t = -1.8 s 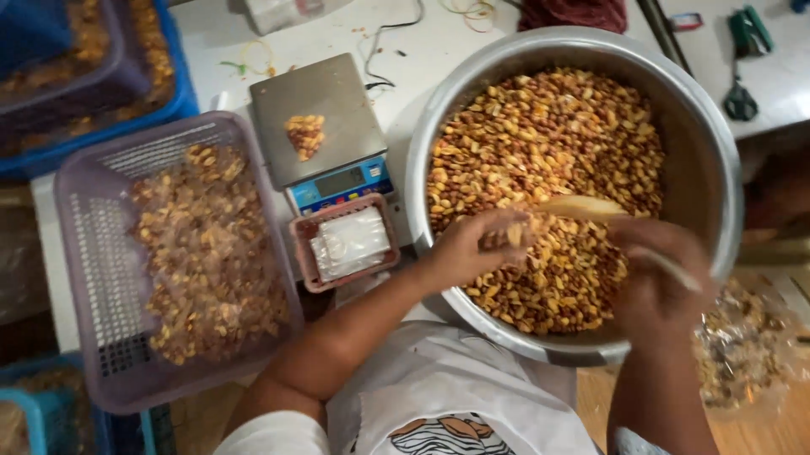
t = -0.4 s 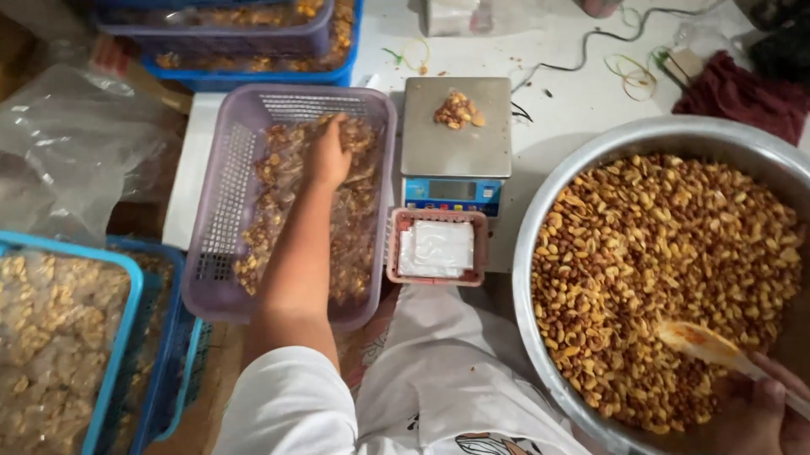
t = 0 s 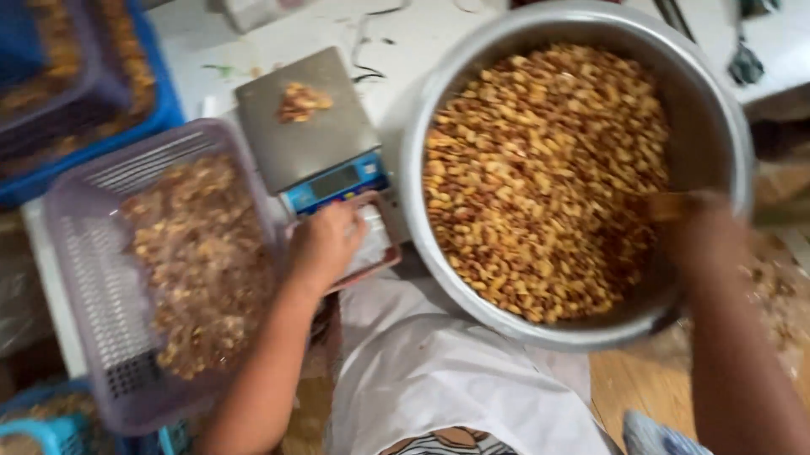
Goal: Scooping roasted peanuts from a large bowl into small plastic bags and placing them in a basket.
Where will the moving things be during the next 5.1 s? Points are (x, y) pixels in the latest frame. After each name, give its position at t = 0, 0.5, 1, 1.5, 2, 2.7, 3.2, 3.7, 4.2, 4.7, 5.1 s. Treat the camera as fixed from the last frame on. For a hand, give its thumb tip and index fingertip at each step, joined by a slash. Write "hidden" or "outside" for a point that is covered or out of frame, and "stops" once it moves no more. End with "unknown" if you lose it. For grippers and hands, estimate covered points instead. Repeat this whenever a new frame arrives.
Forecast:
plastic spoon with orange pattern: (671, 205) (590, 232) (601, 196) (593, 213) (600, 224) (625, 210) (635, 202) (635, 211) (576, 222) (597, 217) (613, 208)
small clear peanut bag: (302, 102) (302, 102) (302, 102) (302, 102) (379, 154) (521, 249) (522, 248) (308, 118) (305, 129) stops
small clear peanut bag: hidden (360, 229) (514, 245) (454, 226) (323, 72) (284, 119) (284, 119) (284, 119) (275, 90) (459, 201) (522, 245)
left hand: (352, 225)/(355, 217) (342, 219)/(348, 213) (520, 254)/(520, 246) (448, 201)/(464, 203) (335, 90)/(316, 60) (523, 279)/(534, 231) (526, 269)/(535, 232) (335, 129)/(301, 96) (277, 96)/(269, 79) (490, 220)/(494, 207) (519, 273)/(532, 231)
right hand: (665, 219)/(680, 211) (610, 222)/(598, 232) (635, 191)/(611, 195) (622, 224)/(607, 206) (631, 216)/(611, 215) (667, 204)/(645, 198) (677, 195)/(658, 189) (674, 206)/(656, 199) (602, 218)/(585, 216) (630, 212)/(613, 207) (654, 209)/(637, 197)

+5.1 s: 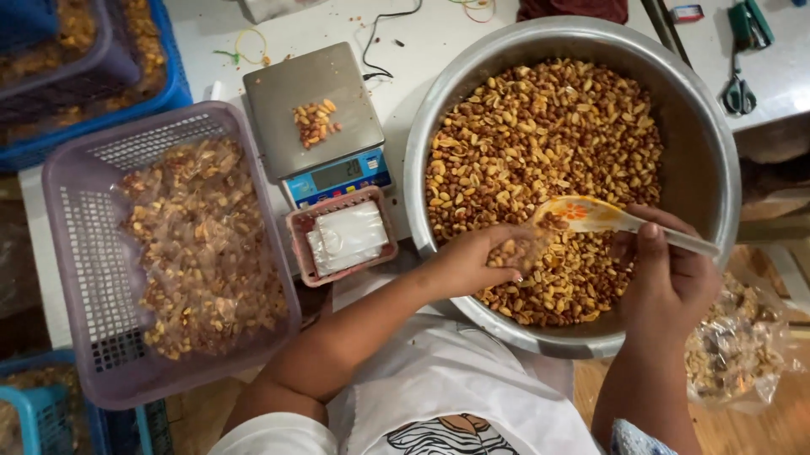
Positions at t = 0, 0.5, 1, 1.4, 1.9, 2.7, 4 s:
plastic spoon with orange pattern: (614, 220) (637, 226) (640, 240) (640, 246) (636, 247) (636, 248) (629, 254)
small clear peanut bag: (315, 121) (315, 121) (427, 157) (504, 232) (505, 251) (445, 186) (301, 108)
small clear peanut bag: (521, 250) (372, 148) (325, 128) (325, 128) (325, 128) (325, 128) (492, 252)
left hand: (517, 278)/(532, 238) (384, 151)/(389, 142) (412, 154)/(398, 118) (481, 211)/(485, 196) (500, 230)/(509, 221) (446, 161)/(457, 181) (492, 229)/(509, 225)
right hand: (654, 223)/(638, 211) (678, 236)/(663, 223) (678, 242)/(662, 232) (677, 248)/(661, 239) (674, 247)/(657, 240) (670, 250)/(656, 241) (662, 255)/(648, 246)

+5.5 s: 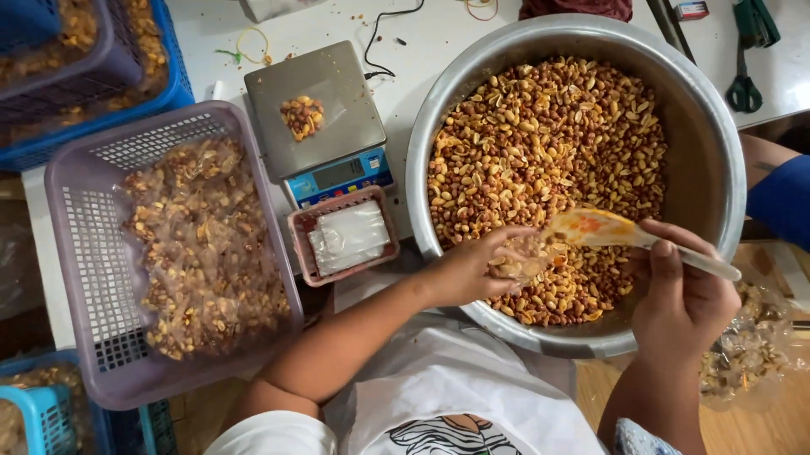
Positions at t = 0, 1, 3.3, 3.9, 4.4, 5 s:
plastic spoon with orange pattern: (626, 234) (585, 233) (647, 208) (576, 257) (612, 224) (602, 255)
small clear peanut bag: (519, 257) (322, 131) hidden hidden hidden hidden
small clear peanut bag: (304, 116) (412, 140) hidden hidden hidden hidden
small clear peanut bag: hidden hidden hidden (360, 224) (517, 249) (351, 126)
left hand: (512, 295)/(535, 233) (398, 126)/(389, 95) (297, 177)/(288, 179) (343, 206)/(356, 207) (525, 266)/(522, 258) (361, 130)/(370, 120)
right hand: (665, 237)/(649, 226) (605, 232)/(592, 228) (684, 222)/(693, 194) (586, 246)/(580, 265) (644, 236)/(624, 234) (606, 255)/(604, 262)

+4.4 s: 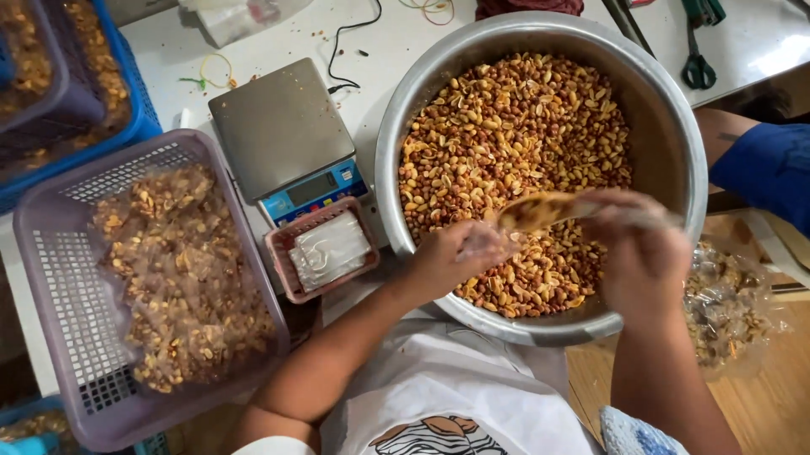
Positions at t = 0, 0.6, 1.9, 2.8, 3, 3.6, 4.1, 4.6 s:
plastic spoon with orange pattern: (572, 209) (577, 239) (561, 200) (551, 224) (558, 211) (568, 207) (563, 225) (576, 229)
small clear peanut bag: (487, 243) (314, 139) (288, 149) (288, 149) (286, 150) (476, 249) (275, 159) (137, 177)
small clear peanut bag: hidden hidden (470, 247) (265, 121) (262, 119) (262, 119) (262, 119) (186, 165)
left hand: (497, 259)/(495, 251) (324, 142)/(332, 132) (492, 252)/(487, 251) (298, 125)/(295, 113) (307, 148)/(308, 141) (483, 283)/(498, 228) (308, 157)/(314, 147) (149, 148)/(122, 140)
right hand: (604, 217)/(584, 217) (580, 239)/(580, 247) (587, 197)/(569, 192) (572, 213)/(558, 216) (583, 208)/(569, 206) (604, 207)/(589, 197) (583, 226)/(573, 219) (600, 223)/(587, 217)

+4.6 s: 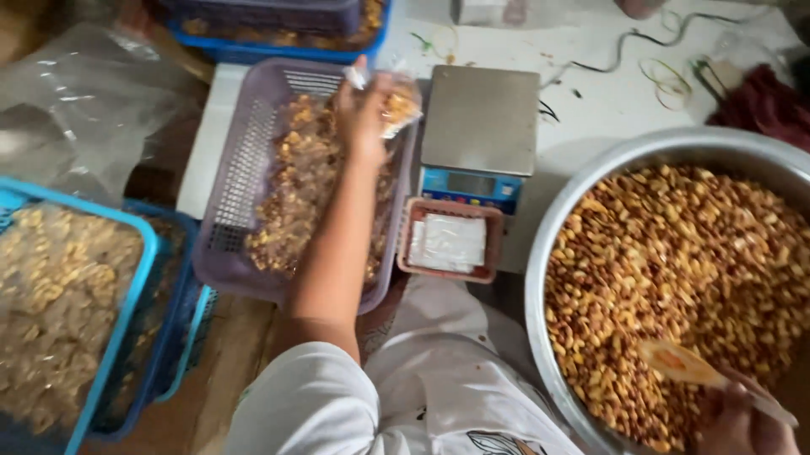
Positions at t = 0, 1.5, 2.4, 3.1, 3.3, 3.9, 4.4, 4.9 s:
plastic spoon with orange pattern: (704, 374) (716, 393) (675, 363) (752, 361) (758, 364) (678, 379) (694, 351) (714, 339)
small clear peanut bag: hidden hidden (456, 235) (627, 341) (635, 330) (550, 219) (494, 146) (494, 146)
small clear peanut bag: hidden hidden hidden hidden hidden hidden (451, 237) (604, 290)
left hand: (382, 77)/(367, 59) (476, 325)/(477, 328) (444, 264)/(453, 245) (628, 361)/(630, 347) (634, 352)/(635, 332) (512, 171)/(519, 140) (438, 262)/(435, 247) (590, 305)/(586, 305)
right hand: (739, 386)/(725, 372) (749, 407)/(737, 393) (680, 358)/(658, 362) (787, 401)/(763, 377) (777, 384)/(750, 372) (696, 375)/(674, 388) (729, 355)/(708, 346) (763, 352)/(735, 339)

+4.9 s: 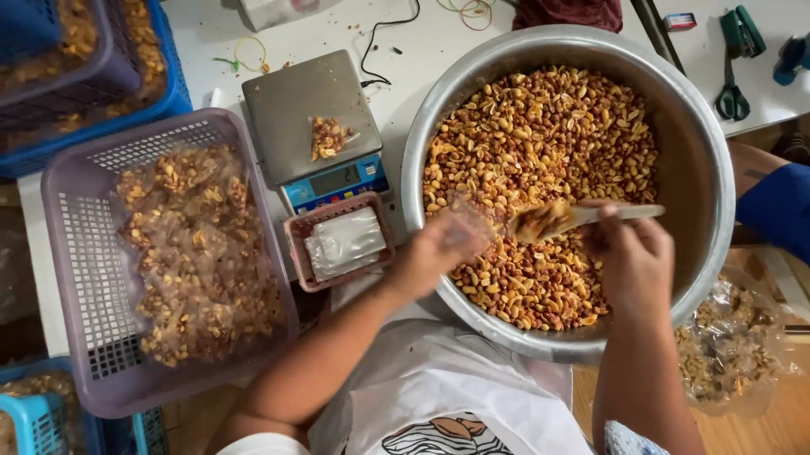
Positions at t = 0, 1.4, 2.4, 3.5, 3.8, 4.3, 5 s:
plastic spoon with orange pattern: (576, 217) (601, 235) (579, 254) (592, 258) (592, 259) (591, 259) (584, 254)
small clear peanut bag: (330, 136) (388, 157) (413, 182) (301, 135) (301, 135) (288, 121) hidden
small clear peanut bag: (466, 225) (291, 115) (291, 115) (499, 250) (492, 276) (316, 142) (206, 197)
left hand: (469, 242)/(468, 242) (370, 144)/(383, 147) (408, 189)/(418, 183) (499, 240)/(507, 226) (488, 228)/(506, 240) (338, 148)/(331, 135) (227, 202)/(199, 186)
right hand: (611, 210)/(590, 209) (635, 245)/(625, 233) (601, 251)/(590, 248) (619, 255)/(602, 252) (621, 254)/(606, 250) (617, 255)/(603, 251) (611, 247)/(599, 244)

